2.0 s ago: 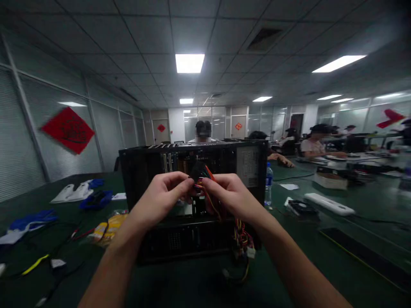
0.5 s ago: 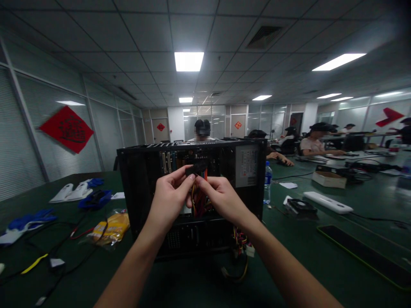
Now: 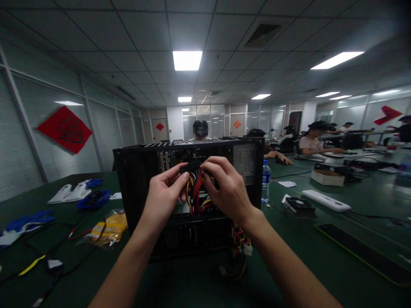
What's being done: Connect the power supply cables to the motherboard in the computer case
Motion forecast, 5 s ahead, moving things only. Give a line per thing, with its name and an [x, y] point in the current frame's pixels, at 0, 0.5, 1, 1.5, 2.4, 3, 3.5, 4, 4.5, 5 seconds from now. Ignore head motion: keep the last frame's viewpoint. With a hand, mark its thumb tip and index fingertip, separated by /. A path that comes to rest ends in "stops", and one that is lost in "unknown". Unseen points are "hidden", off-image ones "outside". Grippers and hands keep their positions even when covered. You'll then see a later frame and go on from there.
multicolored power cable bundle with black connector: [195, 187] [197, 194] [196, 197] [193, 203] [199, 206] [196, 206] stops
left hand: [193, 174]/[192, 166] [192, 179]/[195, 170] [192, 185]/[199, 179] unknown
right hand: [206, 175]/[199, 170] [203, 181]/[193, 177] [203, 183]/[194, 179] [205, 191]/[201, 192] [212, 200]/[209, 201] [212, 201]/[207, 200] [211, 200]/[207, 200] [204, 195]/[200, 195] stops

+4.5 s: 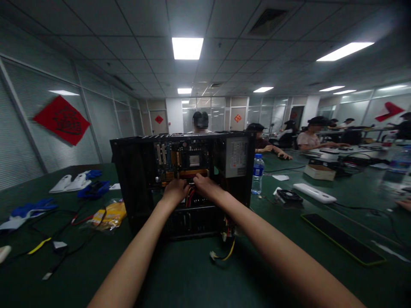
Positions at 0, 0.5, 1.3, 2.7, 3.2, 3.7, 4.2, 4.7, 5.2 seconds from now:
multicolored power cable bundle with black connector: [190, 196] [191, 194] [191, 194] [201, 196] [199, 197] [191, 195] [209, 181] [202, 157] [203, 154]
left hand: [190, 187]/[187, 190] [190, 188]/[188, 193] [190, 188]/[188, 194] [199, 197]/[191, 202] [198, 179]/[196, 191] [193, 177]/[193, 198] [175, 160]/[183, 140] [194, 166]/[193, 131] [160, 143]/[187, 125]
right hand: [196, 187]/[195, 185] [197, 185]/[195, 185] [196, 185]/[195, 184] [202, 203]/[205, 203] [197, 183]/[198, 191] [185, 193]/[205, 203] [217, 163]/[214, 171] [205, 150]/[196, 144] [205, 153]/[209, 137]

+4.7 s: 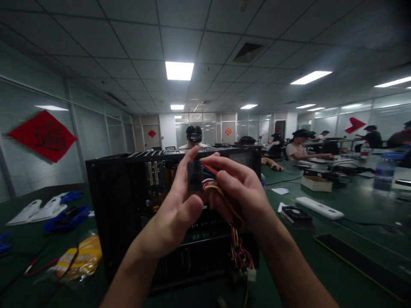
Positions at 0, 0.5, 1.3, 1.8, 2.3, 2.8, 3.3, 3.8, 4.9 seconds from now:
multicolored power cable bundle with black connector: [209, 181] [211, 179] [197, 195] [196, 200] [193, 199] [193, 195] [195, 189] [193, 186] [189, 216]
left hand: [204, 201]/[194, 147] [152, 167]/[189, 140] [181, 179]/[176, 156] [147, 198]/[196, 163] [154, 239]/[186, 168] [202, 259]/[183, 180] [208, 277]/[183, 185] [206, 239]/[186, 176] [160, 175]/[162, 159]
right hand: [214, 173]/[199, 164] [213, 175]/[215, 155] [204, 187]/[204, 168] [208, 183]/[207, 177] [204, 185]/[204, 179] [199, 182]/[202, 177] [182, 193]/[195, 176] [183, 187]/[194, 176] [188, 208]/[191, 204]

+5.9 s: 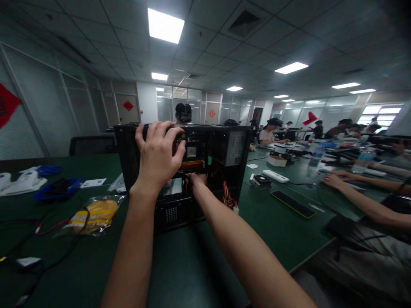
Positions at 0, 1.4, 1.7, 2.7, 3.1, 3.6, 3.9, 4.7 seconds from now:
multicolored power cable bundle with black connector: [189, 183] [191, 184] [190, 184] [195, 183] [196, 189] [195, 186] [201, 190] [222, 164]
left hand: [184, 143]/[185, 134] [183, 141]/[186, 140] [187, 160]/[189, 159] [196, 184]/[192, 189] [196, 183]/[192, 189] [198, 172]/[194, 178] [200, 165]/[195, 175] [212, 178]/[211, 186]
right hand: [188, 176]/[190, 173] [194, 174]/[196, 179] [194, 179]/[195, 186] [195, 188]/[193, 191] [200, 199]/[200, 201] [193, 178]/[189, 181] [197, 167]/[198, 181] [239, 146]/[224, 172]

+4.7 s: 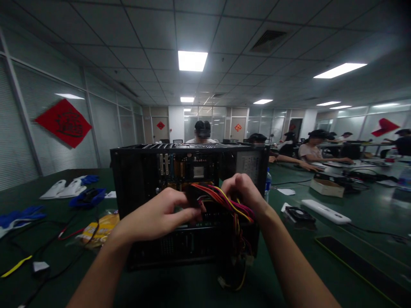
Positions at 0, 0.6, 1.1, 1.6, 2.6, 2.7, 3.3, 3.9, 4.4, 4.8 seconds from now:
multicolored power cable bundle with black connector: [217, 196] [212, 196] [209, 195] [211, 197] [217, 196] [219, 196] [225, 194] [211, 197] [207, 196] [207, 196]
left hand: [201, 214]/[202, 223] [205, 194]/[211, 190] [205, 188]/[208, 187] [209, 195]/[214, 191] [206, 203]/[206, 178] [204, 200]/[205, 177] [203, 191]/[208, 196] [199, 183]/[205, 186] [198, 180]/[204, 180] [200, 181]/[206, 180]
right hand: [235, 176]/[223, 205] [202, 195]/[215, 215] [216, 182]/[211, 201] [209, 186]/[214, 204] [216, 177]/[227, 204] [217, 175]/[222, 203] [230, 169]/[231, 200] [214, 177]/[225, 208] [209, 175]/[215, 205] [209, 176]/[210, 206]

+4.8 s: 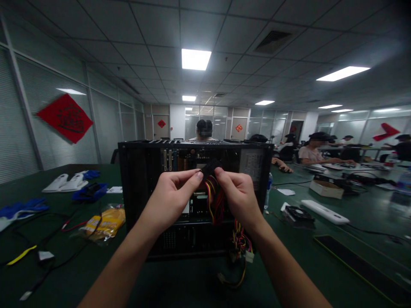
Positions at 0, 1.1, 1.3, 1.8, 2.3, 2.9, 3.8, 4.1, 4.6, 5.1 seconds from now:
multicolored power cable bundle with black connector: [213, 189] [208, 183] [208, 185] [207, 189] [205, 196] [201, 201] [200, 206] stops
left hand: [207, 174]/[212, 174] [203, 175]/[206, 181] [202, 173]/[206, 184] [206, 174]/[211, 169] [207, 190]/[209, 194] [203, 203]/[203, 205] [196, 201]/[197, 211] [196, 200]/[194, 208] [196, 200]/[194, 208] [196, 199]/[193, 204]
right hand: [216, 170]/[215, 199] [202, 177]/[198, 187] [202, 178]/[199, 185] [203, 176]/[203, 186] [202, 177]/[202, 183] [197, 189]/[199, 199] [210, 199]/[207, 198] stops

